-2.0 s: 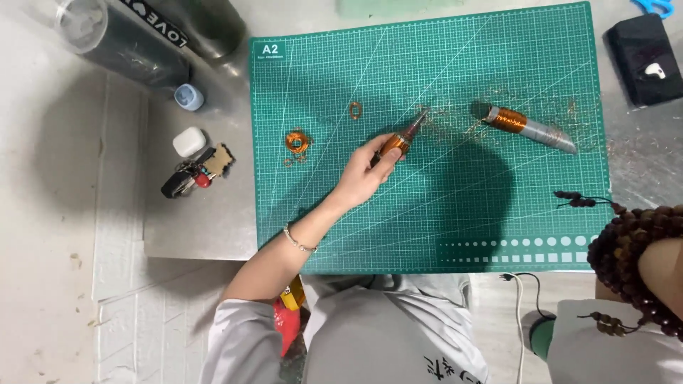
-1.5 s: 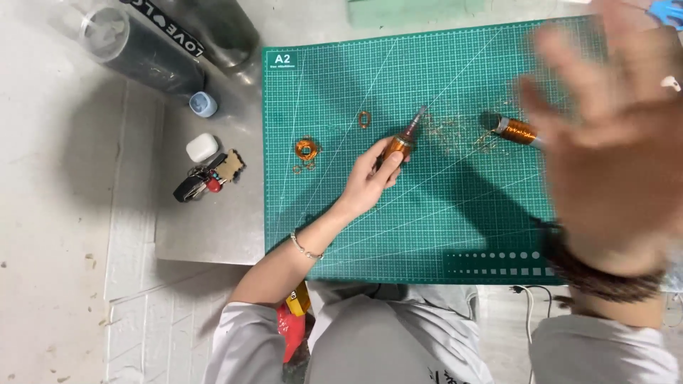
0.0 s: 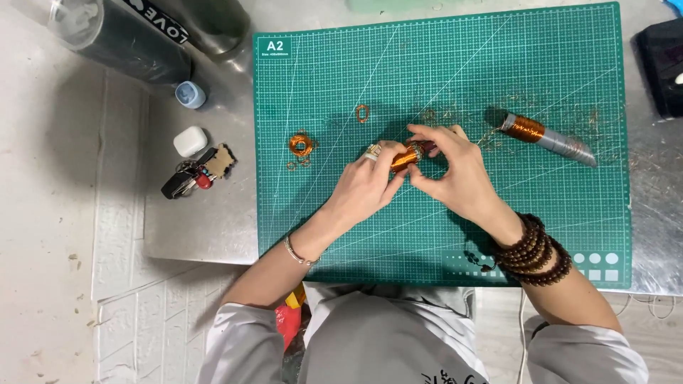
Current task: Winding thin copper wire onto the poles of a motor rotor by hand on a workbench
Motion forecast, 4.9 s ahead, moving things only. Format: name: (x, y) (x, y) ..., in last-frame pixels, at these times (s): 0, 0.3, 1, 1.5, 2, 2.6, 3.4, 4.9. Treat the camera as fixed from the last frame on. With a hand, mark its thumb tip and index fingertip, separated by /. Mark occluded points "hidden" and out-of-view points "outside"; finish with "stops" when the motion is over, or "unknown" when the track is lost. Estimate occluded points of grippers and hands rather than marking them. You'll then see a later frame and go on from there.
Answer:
copper-wound motor rotor: (406, 158) (407, 157) (408, 159) (396, 149) (388, 143) (410, 154) stops
left hand: (403, 172)/(405, 146) (403, 173)/(403, 155) (403, 172)/(405, 155) (404, 163)/(390, 139) (396, 156)/(377, 136) (403, 169)/(403, 158) (410, 167)/(411, 155) (407, 170)/(397, 152)
right hand: (411, 169)/(408, 131) (410, 168)/(408, 131) (411, 168)/(407, 131) (425, 145)/(439, 100) (415, 149)/(411, 123) (410, 162)/(408, 138) (414, 161)/(410, 140) (419, 153)/(436, 106)

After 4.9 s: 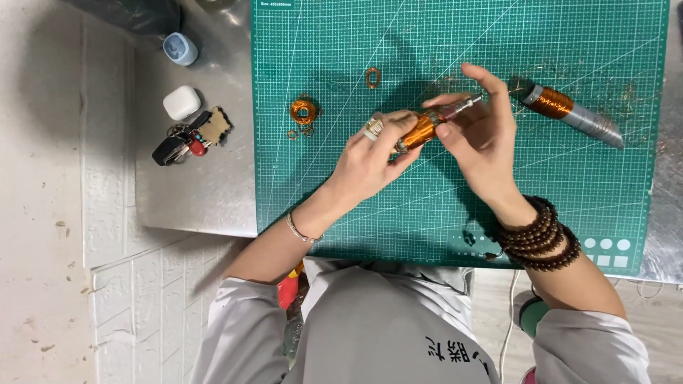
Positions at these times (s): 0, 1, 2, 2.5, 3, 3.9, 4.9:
copper-wound motor rotor: (422, 129) (422, 130) (404, 118) (376, 99) (366, 93) (349, 85) (395, 112)
left hand: (419, 144)/(410, 123) (423, 145)/(418, 120) (391, 108)/(412, 94) (369, 97)/(384, 69) (355, 96)/(368, 64) (343, 89)/(349, 56) (389, 115)/(399, 84)
right hand: (436, 126)/(461, 72) (431, 129)/(456, 71) (427, 128)/(423, 137) (452, 106)/(450, 113) (462, 114)/(459, 124) (494, 95)/(476, 99) (421, 134)/(437, 99)

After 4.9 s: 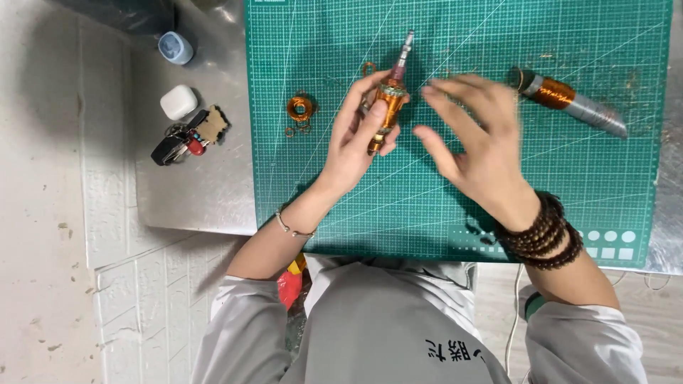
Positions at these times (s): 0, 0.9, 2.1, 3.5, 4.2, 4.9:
copper-wound motor rotor: (390, 105) (400, 124) (409, 128) (410, 130) (403, 128) (401, 109)
left hand: (383, 108)/(393, 76) (386, 117)/(409, 99) (396, 130)/(419, 105) (402, 133)/(425, 109) (398, 141)/(409, 119) (406, 124)/(410, 92)
right hand: (416, 126)/(431, 90) (414, 133)/(427, 125) (427, 147)/(436, 139) (421, 152)/(432, 139) (412, 140)/(417, 137) (417, 120)/(417, 121)

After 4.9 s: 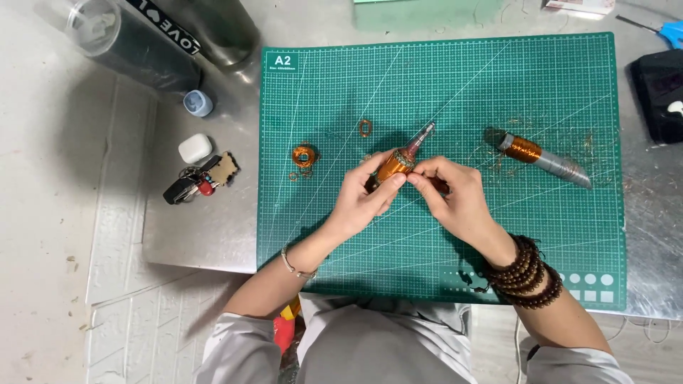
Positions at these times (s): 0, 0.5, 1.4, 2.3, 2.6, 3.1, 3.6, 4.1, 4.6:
copper-wound motor rotor: (397, 165) (403, 169) (406, 174) (407, 174) (407, 173) (410, 173) (412, 171) stops
right hand: (411, 176)/(411, 177) (424, 167)/(433, 129) (411, 185)/(408, 157) (410, 183)/(411, 157) (411, 182)/(412, 156) (411, 181)/(411, 156) (410, 182)/(411, 152) (413, 181)/(414, 148) (414, 182)/(414, 146)

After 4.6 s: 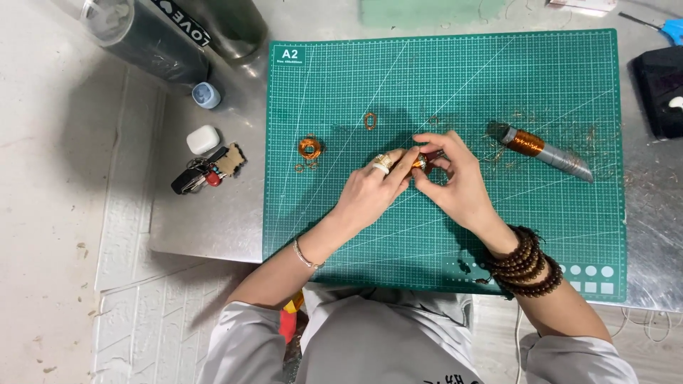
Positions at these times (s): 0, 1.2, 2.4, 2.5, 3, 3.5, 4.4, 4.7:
left hand: (408, 175)/(415, 151) (413, 177)/(415, 151) (408, 174)/(417, 157) (408, 173)/(418, 158) (408, 171)/(419, 162) stops
right hand: (416, 173)/(416, 137) (419, 173)/(414, 150) (418, 176)/(411, 152) (419, 175)/(411, 152) (420, 174)/(410, 152) (418, 175)/(410, 151) (414, 177)/(408, 144) (417, 176)/(411, 142)

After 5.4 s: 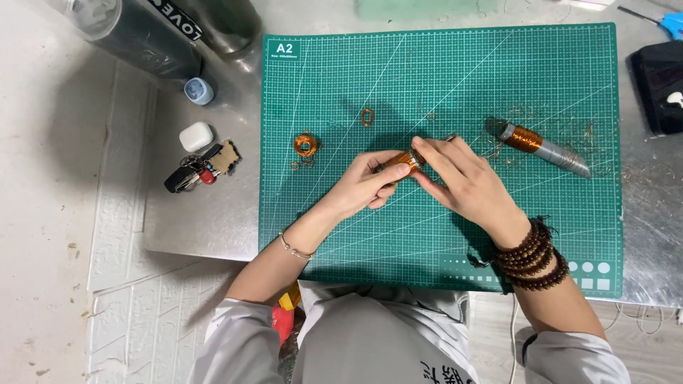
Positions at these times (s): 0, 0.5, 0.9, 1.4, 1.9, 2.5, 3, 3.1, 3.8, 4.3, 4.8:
copper-wound motor rotor: (406, 163) (408, 168) (411, 172) (411, 173) (408, 170) (404, 178) (400, 168) (399, 160) (396, 151) (397, 147) (397, 154)
left hand: (408, 169)/(418, 159) (405, 176)/(409, 148) (407, 184)/(404, 160) (408, 184)/(404, 161) (407, 183)/(404, 157) (396, 177)/(403, 170) (396, 174)/(411, 164) (397, 169)/(410, 154) (400, 160)/(393, 134) (395, 157)/(402, 135) (386, 153)/(407, 136)
right hand: (416, 172)/(409, 139) (426, 165)/(419, 152) (412, 179)/(414, 157) (408, 184)/(411, 160) (403, 183)/(410, 158) (405, 189)/(407, 168) (407, 184)/(423, 136) (406, 180)/(447, 113) (411, 164)/(408, 164) stops

